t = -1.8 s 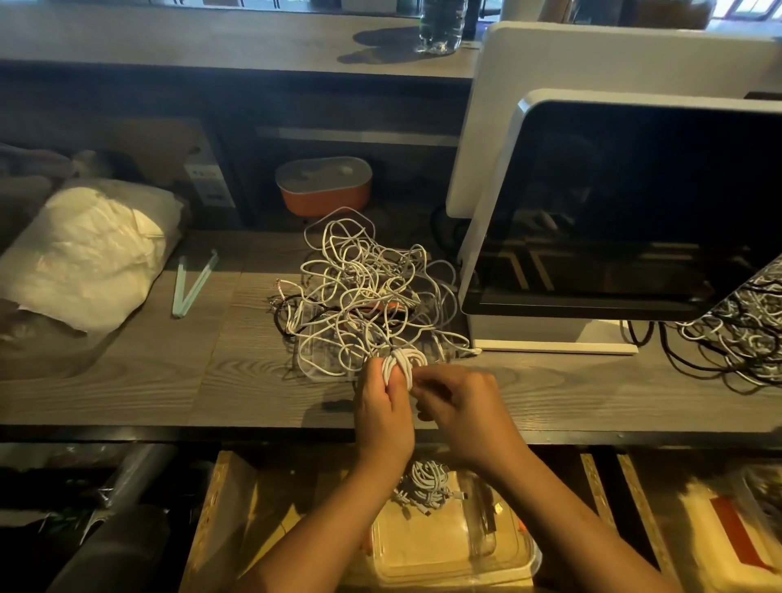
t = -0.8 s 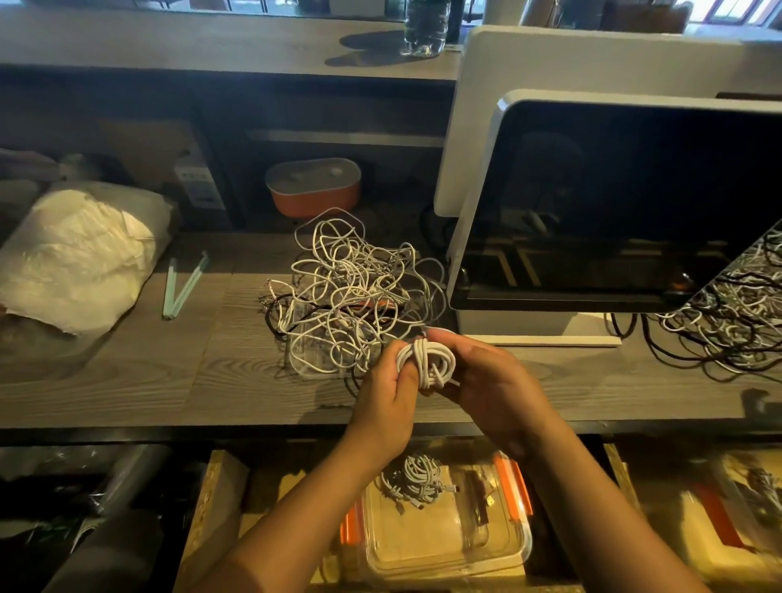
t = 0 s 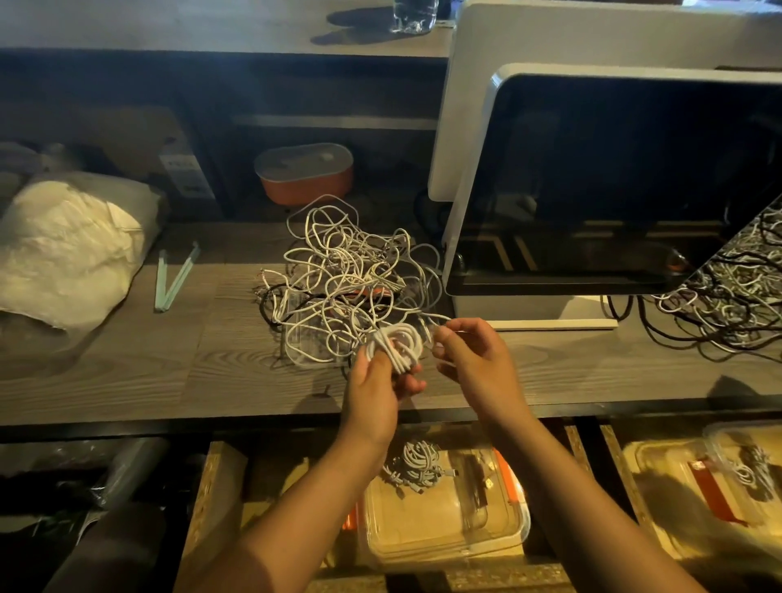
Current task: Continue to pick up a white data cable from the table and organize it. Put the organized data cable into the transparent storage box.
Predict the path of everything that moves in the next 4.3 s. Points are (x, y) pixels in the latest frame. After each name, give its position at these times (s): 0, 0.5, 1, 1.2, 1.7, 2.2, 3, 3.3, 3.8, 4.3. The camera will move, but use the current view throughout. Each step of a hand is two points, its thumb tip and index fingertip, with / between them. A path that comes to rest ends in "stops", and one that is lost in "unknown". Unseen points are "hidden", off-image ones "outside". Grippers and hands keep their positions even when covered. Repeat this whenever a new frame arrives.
coiled white data cable: (397, 347) (396, 359) (413, 358) (417, 360) (427, 384) (413, 405) (420, 475) (425, 517) stops
black data cable: (271, 306) (271, 306) (271, 306) (271, 306) (271, 306) (271, 306) (271, 306) (271, 306) (384, 384) (413, 363)
left hand: (389, 343)/(409, 335) (392, 352)/(407, 349) (408, 359)/(421, 356) (411, 366)/(426, 361) (419, 385)/(442, 377) (404, 402)/(415, 405) (416, 491)/(402, 454) (401, 460)/(398, 424) (373, 413)/(378, 335) (390, 350)/(399, 334)
right hand: (433, 333)/(434, 327) (410, 379)/(401, 365) (423, 360)/(419, 345) (428, 342)/(409, 345) (417, 344)/(420, 352) (432, 411)/(428, 402) (442, 472)/(430, 466) (436, 422)/(428, 409) (389, 383)/(385, 385) (439, 338)/(426, 349)

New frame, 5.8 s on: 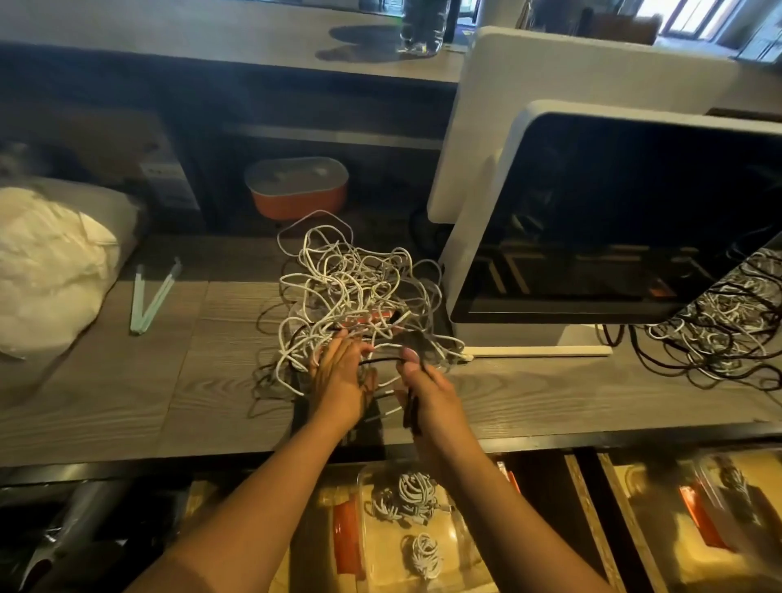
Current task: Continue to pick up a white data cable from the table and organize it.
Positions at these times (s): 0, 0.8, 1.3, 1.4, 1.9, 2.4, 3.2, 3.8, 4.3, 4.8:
black data cable: (401, 367) (398, 366) (425, 399) (424, 398) (429, 369) (412, 394) (450, 383) (486, 394) (484, 384) (500, 367)
left hand: (372, 365)/(368, 343) (387, 369)/(383, 351) (388, 385)/(390, 360) (394, 384)/(394, 360) (371, 371)/(377, 344) (381, 386)/(402, 333) (419, 388)/(408, 321) (383, 378)/(391, 342) (426, 366)/(416, 368) (460, 344)/(466, 347)
right hand: (402, 361)/(388, 353) (395, 365)/(383, 378) (412, 381)/(414, 366) (406, 407)/(405, 406) (414, 331)/(400, 335) (403, 403)/(410, 405) (432, 391)/(437, 386) (466, 395)/(467, 396) (474, 386)/(479, 355) (469, 374)/(464, 362)

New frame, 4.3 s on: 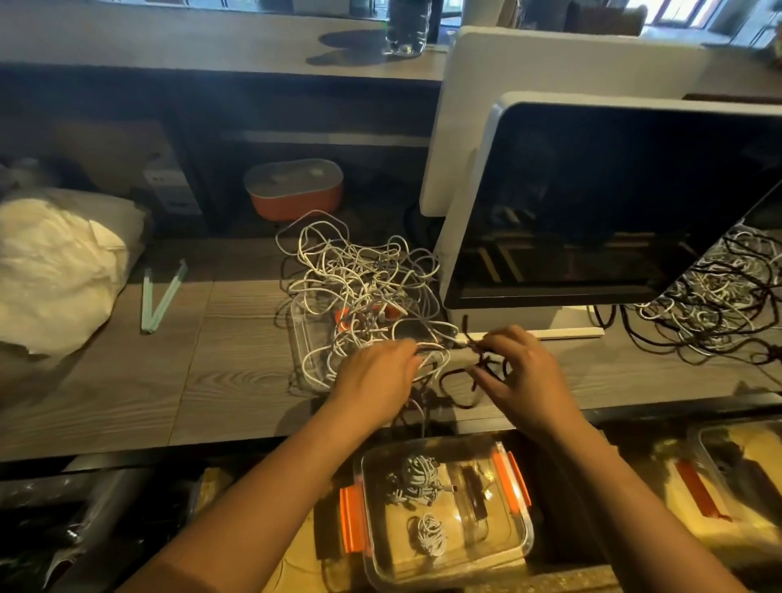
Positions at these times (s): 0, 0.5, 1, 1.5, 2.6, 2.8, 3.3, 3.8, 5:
black data cable: (479, 366) (494, 347) (492, 371) (469, 403) (480, 373) (436, 383) (452, 347) (403, 362) (394, 317)
left hand: (421, 348)/(413, 352) (452, 325)/(458, 329) (420, 317)/(448, 306) (472, 300)/(443, 302) (444, 300)/(442, 312) (431, 310)/(421, 330) (431, 365)/(448, 356) (380, 271)/(396, 266) (401, 288)/(419, 277)
right hand: (468, 366)/(472, 337) (462, 353)/(456, 342) (430, 383)/(426, 387) (447, 364)/(423, 353) (404, 373)/(388, 378) (422, 383)/(416, 389) (461, 339)/(455, 336) (393, 363)/(386, 363) (412, 336)/(412, 370)

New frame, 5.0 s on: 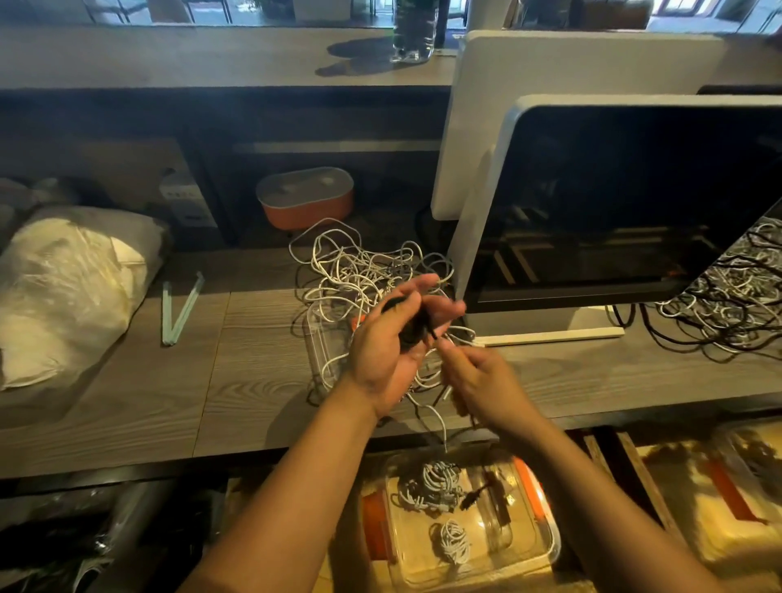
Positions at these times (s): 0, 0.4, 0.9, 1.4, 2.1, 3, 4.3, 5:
black data cable: (413, 324) (413, 362) (443, 372) (409, 338) (440, 383) (465, 399) (493, 425) (418, 360)
left hand: (419, 295)/(436, 283) (413, 288)/(401, 296) (487, 389)/(463, 388) (418, 313)/(434, 293) (463, 322)/(489, 364) (476, 378)/(459, 409) (493, 392)/(465, 434) (403, 334)/(398, 381)
right hand: (432, 343)/(433, 377) (421, 369)/(415, 374) (470, 341)/(474, 353) (438, 369)/(431, 395) (432, 380)/(424, 367) (489, 375)/(470, 375) (463, 379)/(447, 373) (406, 398)/(406, 407)

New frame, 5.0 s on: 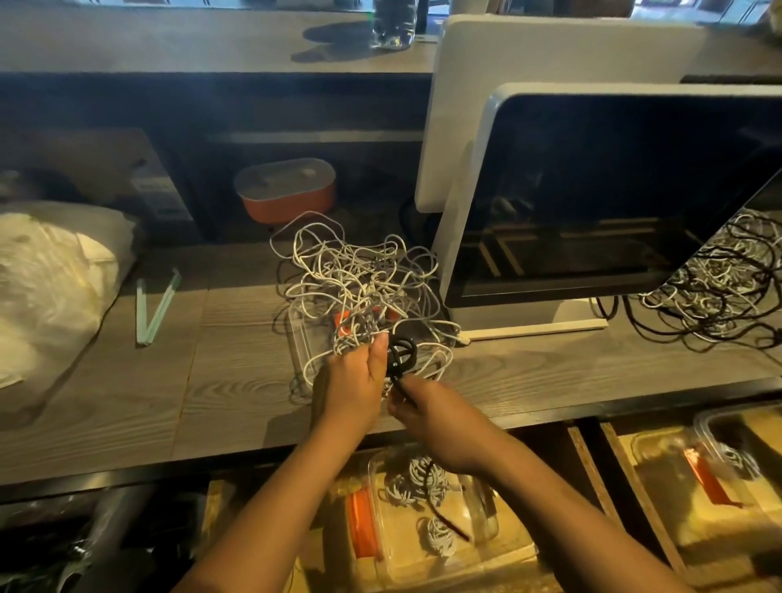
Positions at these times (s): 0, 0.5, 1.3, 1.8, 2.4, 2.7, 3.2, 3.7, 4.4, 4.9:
black data cable: (400, 357) (429, 409) (367, 341) (376, 372) (415, 366) (381, 336) (380, 342) (406, 357) (429, 358) (409, 356)
left hand: (384, 331)/(380, 379) (428, 380)/(405, 417) (345, 320)/(355, 357) (373, 343)/(371, 384) (409, 338)/(429, 367) (385, 334)/(390, 342) (391, 352)/(386, 361) (408, 357)/(411, 381) (432, 368)/(446, 346) (414, 352)/(427, 349)
right hand: (388, 397)/(388, 405) (433, 377)/(423, 360) (373, 404)/(373, 401) (398, 377)/(391, 370) (413, 336)/(417, 342) (402, 335)/(405, 333) (407, 368)/(394, 324) (419, 363)/(427, 336) (429, 368)/(447, 338) (418, 347)/(412, 346)

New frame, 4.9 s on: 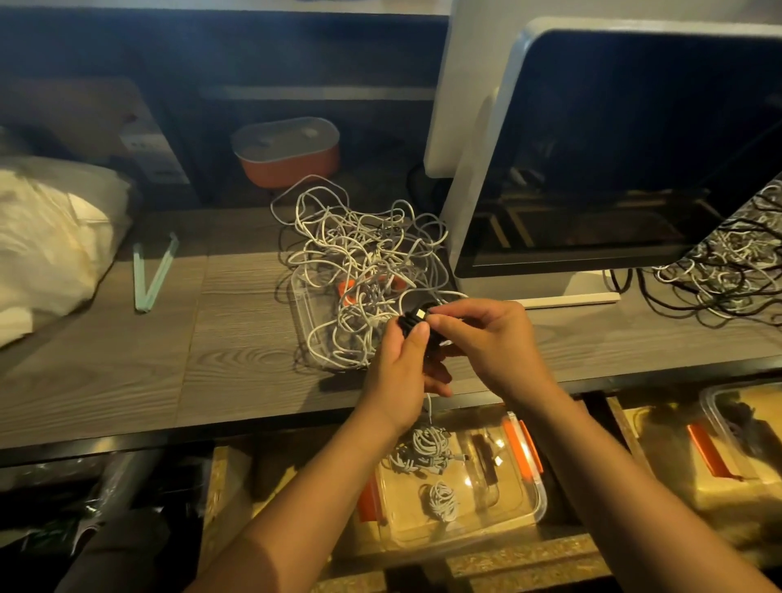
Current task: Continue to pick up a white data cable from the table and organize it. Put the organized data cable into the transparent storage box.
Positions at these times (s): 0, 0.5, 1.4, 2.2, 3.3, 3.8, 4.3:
black data cable: (419, 325) (421, 353) (410, 339) (416, 346) (449, 430) (450, 448) hidden
loose white data cable: (429, 407) (429, 407) (429, 407) (429, 407) (429, 407) (429, 407) (423, 392)
left hand: (424, 322)/(438, 319) (425, 345)/(435, 346) (411, 329)/(427, 323) (406, 321)/(430, 316) (423, 406)/(434, 416) (440, 440)/(428, 434) (395, 401)/(410, 373)
right hand: (428, 317)/(423, 315) (427, 348)/(422, 351) (412, 331)/(399, 321) (419, 341)/(421, 307) (469, 430)/(464, 427) (468, 446)/(458, 443) (413, 396)/(419, 402)

